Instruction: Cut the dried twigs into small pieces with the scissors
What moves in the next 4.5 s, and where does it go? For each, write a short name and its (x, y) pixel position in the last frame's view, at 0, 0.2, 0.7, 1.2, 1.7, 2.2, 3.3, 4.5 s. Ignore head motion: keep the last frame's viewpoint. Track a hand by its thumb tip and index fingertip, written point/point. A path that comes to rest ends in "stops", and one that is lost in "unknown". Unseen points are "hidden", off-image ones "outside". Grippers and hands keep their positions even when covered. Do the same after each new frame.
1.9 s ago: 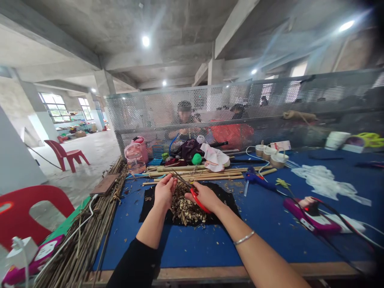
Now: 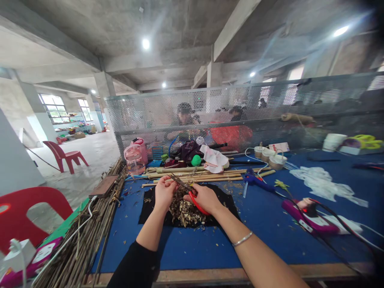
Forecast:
red-handled scissors: (191, 194) (191, 193) (202, 187) (209, 181) (209, 188) (207, 176) (194, 188) (192, 189)
small bunch of dried twigs: (178, 183) (178, 183) hidden hidden hidden (191, 185) (187, 186) (185, 185)
left hand: (178, 181)/(171, 178) (178, 181)/(171, 179) (173, 187)/(171, 186) (177, 188)/(177, 184) (178, 186)/(180, 184) (190, 190)/(190, 182) (189, 190)/(189, 183) (185, 183)/(187, 181)
right hand: (185, 195)/(193, 196) (185, 195)/(195, 198) (195, 191)/(204, 195) (202, 181)/(207, 185) (214, 193)/(214, 193) (193, 184)/(200, 184) (186, 191)/(191, 187) (187, 190)/(191, 191)

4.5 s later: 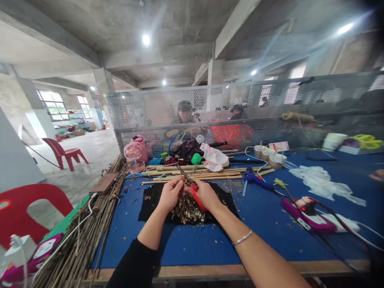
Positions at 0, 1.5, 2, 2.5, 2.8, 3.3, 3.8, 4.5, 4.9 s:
left hand: (185, 181)/(187, 179) (185, 183)/(187, 183) (185, 182)/(188, 185) (183, 182)/(187, 185) (182, 181)/(186, 183) (183, 182)/(187, 187) (182, 181)/(183, 190) (184, 181)/(183, 188) (185, 181)/(186, 189)

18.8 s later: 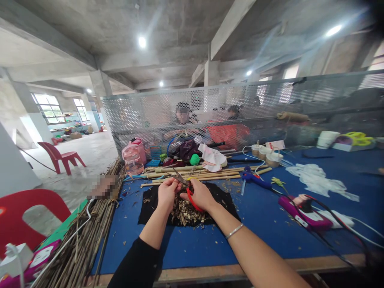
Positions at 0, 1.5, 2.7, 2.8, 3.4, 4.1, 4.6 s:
red-handled scissors: (187, 189) (187, 191) (187, 189) (186, 190) (186, 191) (187, 191) (193, 184)
left hand: (180, 179)/(179, 179) (179, 177)/(180, 180) (178, 177)/(179, 178) (179, 178)/(180, 179) (176, 178)/(179, 182) (176, 179)/(179, 181) (174, 184)/(174, 185)
right hand: (183, 193)/(189, 188) (182, 193)/(188, 189) (182, 193)/(187, 189) (182, 194)/(187, 188) (181, 193)/(189, 192) (181, 193)/(188, 193) (184, 185)/(190, 188)

